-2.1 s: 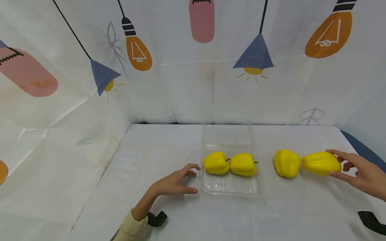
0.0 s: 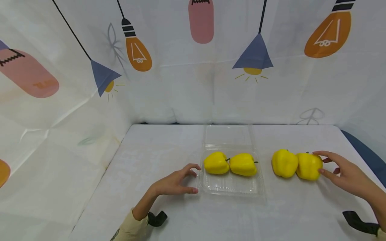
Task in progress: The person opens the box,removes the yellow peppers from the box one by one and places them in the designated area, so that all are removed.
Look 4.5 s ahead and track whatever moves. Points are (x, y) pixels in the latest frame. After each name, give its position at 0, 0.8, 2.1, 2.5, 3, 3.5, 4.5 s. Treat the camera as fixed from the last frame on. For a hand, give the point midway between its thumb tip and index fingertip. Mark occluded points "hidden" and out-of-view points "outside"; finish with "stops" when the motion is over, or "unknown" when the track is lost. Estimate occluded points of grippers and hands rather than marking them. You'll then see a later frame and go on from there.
right hand: (320, 164) (306, 161) (273, 163) (265, 164) (256, 165) (250, 166) (246, 165)

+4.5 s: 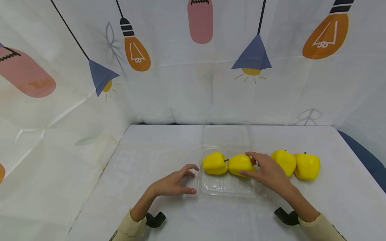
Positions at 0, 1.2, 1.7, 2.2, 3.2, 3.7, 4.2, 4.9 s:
yellow bell pepper: (241, 165) (243, 165) (250, 164) (262, 165) (281, 176) (285, 185) (286, 193) (286, 192)
right hand: (245, 165) (248, 166) (258, 165) (270, 167) (289, 178) (293, 186) (294, 192) (293, 193)

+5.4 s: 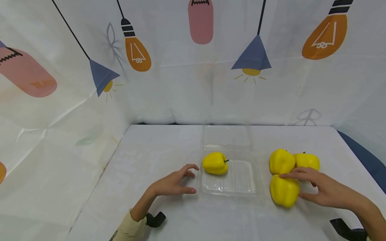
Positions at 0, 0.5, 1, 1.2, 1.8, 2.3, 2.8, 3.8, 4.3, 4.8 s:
right hand: (292, 190) (292, 187) (289, 188) (290, 189) (283, 182) (270, 172) (257, 169) (233, 169) (228, 167) (223, 166)

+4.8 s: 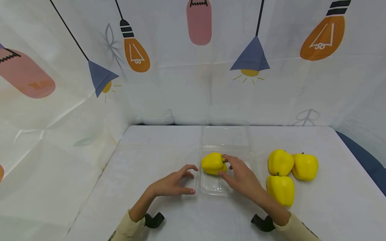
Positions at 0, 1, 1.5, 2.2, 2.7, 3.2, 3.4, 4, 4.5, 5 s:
yellow bell pepper: (214, 164) (214, 164) (213, 164) (213, 165) (216, 166) (221, 165) (224, 166) (239, 166) (250, 167) (262, 168)
right hand: (222, 167) (217, 163) (215, 164) (216, 165) (218, 166) (223, 166) (226, 166) (242, 165) (254, 167) (267, 168)

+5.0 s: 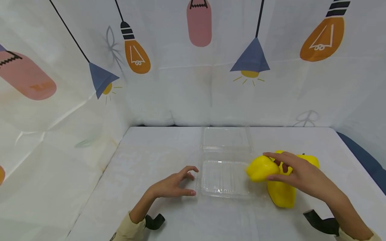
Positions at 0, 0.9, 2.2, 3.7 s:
yellow bell pepper: (262, 169) (293, 175) (316, 196) (310, 197)
right hand: (268, 169) (301, 175) (324, 194) (319, 196)

